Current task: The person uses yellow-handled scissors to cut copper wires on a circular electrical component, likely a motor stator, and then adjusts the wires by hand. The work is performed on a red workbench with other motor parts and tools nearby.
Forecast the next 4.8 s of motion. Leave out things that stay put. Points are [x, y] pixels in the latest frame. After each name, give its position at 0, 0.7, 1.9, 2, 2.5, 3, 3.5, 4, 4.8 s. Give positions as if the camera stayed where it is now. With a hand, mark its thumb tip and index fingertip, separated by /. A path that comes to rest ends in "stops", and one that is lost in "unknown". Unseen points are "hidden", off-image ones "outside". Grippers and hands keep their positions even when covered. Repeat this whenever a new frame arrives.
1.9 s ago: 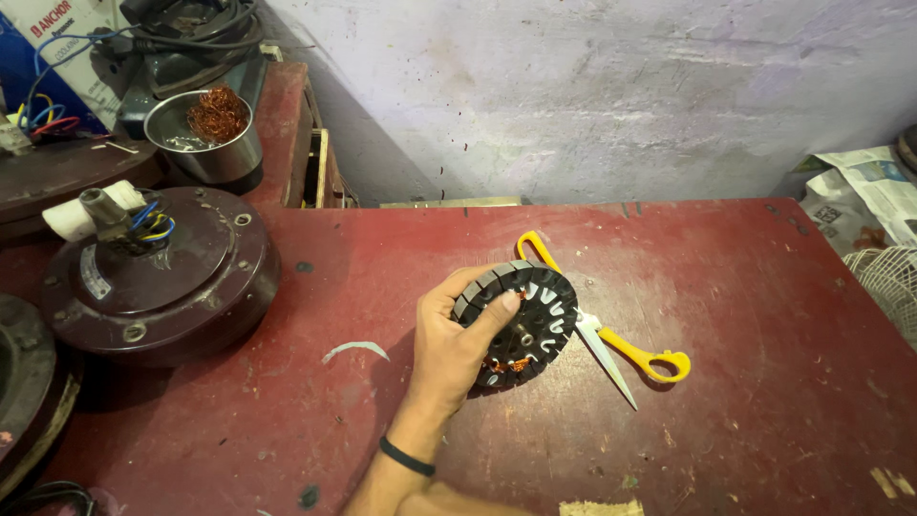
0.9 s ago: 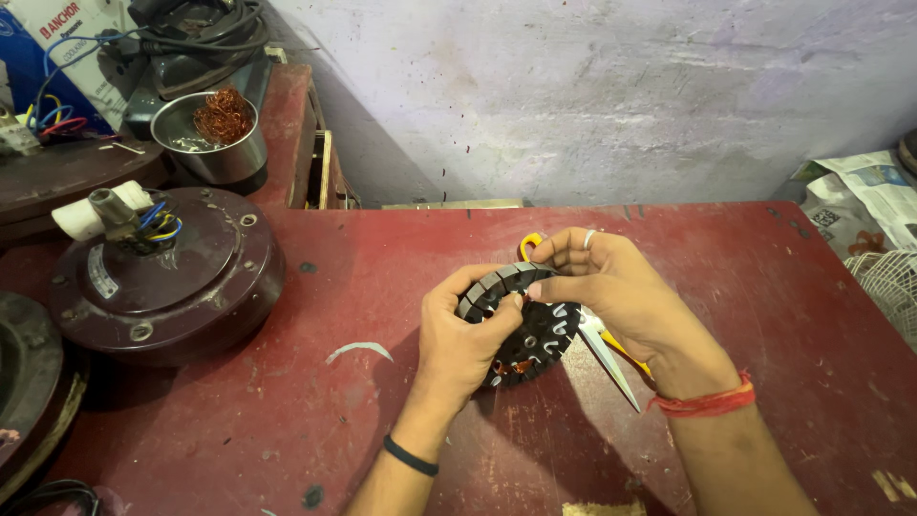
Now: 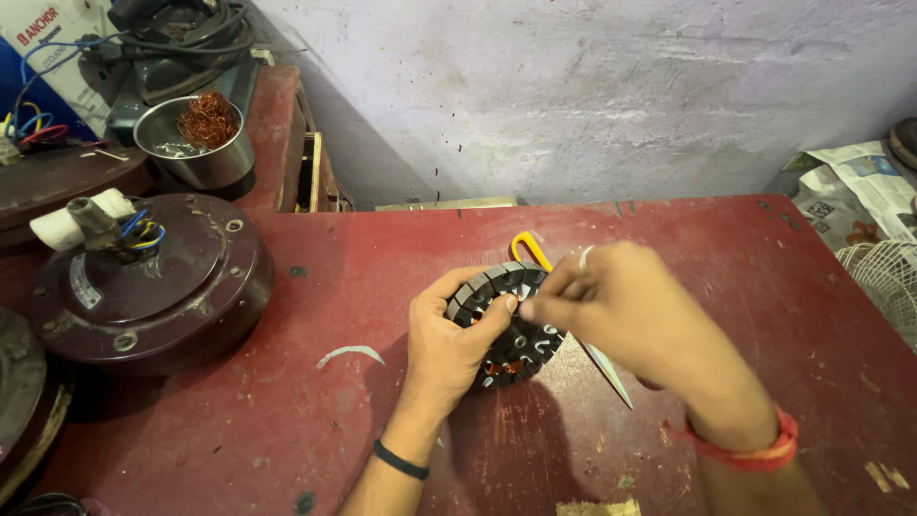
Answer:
left hand: [510, 299]/[503, 275] [512, 298]/[503, 279] [485, 312]/[513, 258] [484, 313]/[522, 263] [547, 332]/[556, 297] [491, 304]/[507, 270] [487, 307]/[497, 267] [506, 295]/[493, 289] [505, 306]/[504, 273]
right hand: [532, 305]/[545, 301] [514, 322]/[536, 334] [560, 245]/[556, 265] [562, 254]/[558, 273] [578, 257]/[569, 268] [545, 247]/[541, 247] [542, 276]/[531, 256] [538, 293]/[536, 286] [529, 400]/[520, 398]

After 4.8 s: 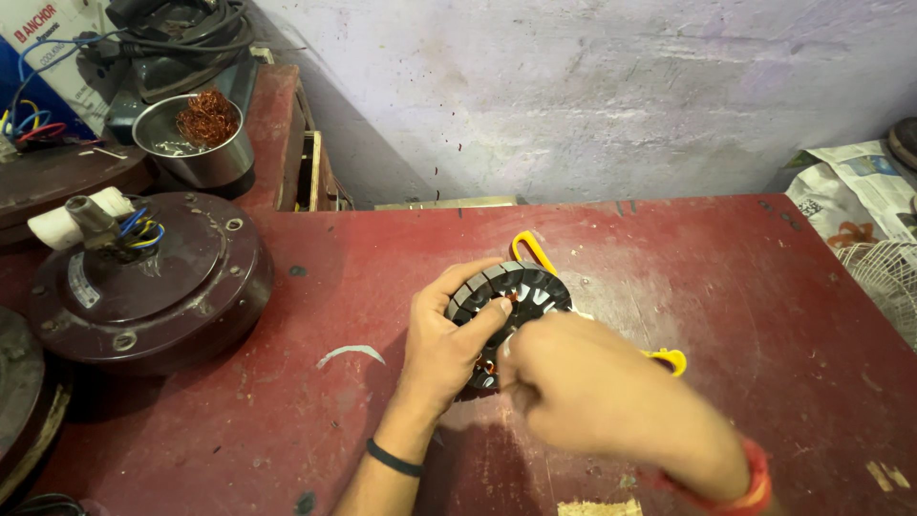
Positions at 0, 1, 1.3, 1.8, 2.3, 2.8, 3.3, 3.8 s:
left hand: [505, 305]/[504, 272] [504, 300]/[504, 278] [505, 296]/[503, 273] [501, 292]/[506, 273] [502, 293]/[506, 275] [517, 291]/[506, 280] [517, 305]/[507, 277] [493, 310]/[499, 254]
right hand: [530, 399]/[521, 398] [527, 293]/[519, 265] [529, 288]/[520, 262] [529, 285]/[523, 263] [540, 285]/[544, 262] [527, 332]/[534, 333] [526, 359]/[516, 362] [526, 237]/[529, 255]

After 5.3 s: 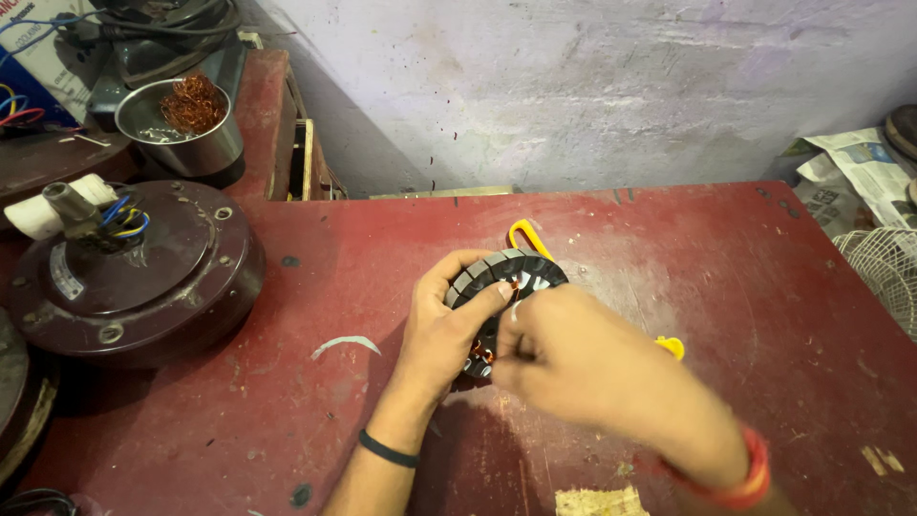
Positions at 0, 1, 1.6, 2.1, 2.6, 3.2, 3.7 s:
left hand: [505, 286]/[503, 266] [504, 280]/[503, 262] [516, 293]/[502, 268] [514, 300]/[502, 266] [489, 310]/[491, 268] [494, 323]/[503, 249] [488, 298]/[496, 249]
right hand: [510, 373]/[511, 372] [489, 345]/[523, 344] [458, 429]/[462, 427] [547, 252]/[540, 249] [534, 300]/[553, 313] [521, 221]/[524, 238] [538, 270]/[540, 257]

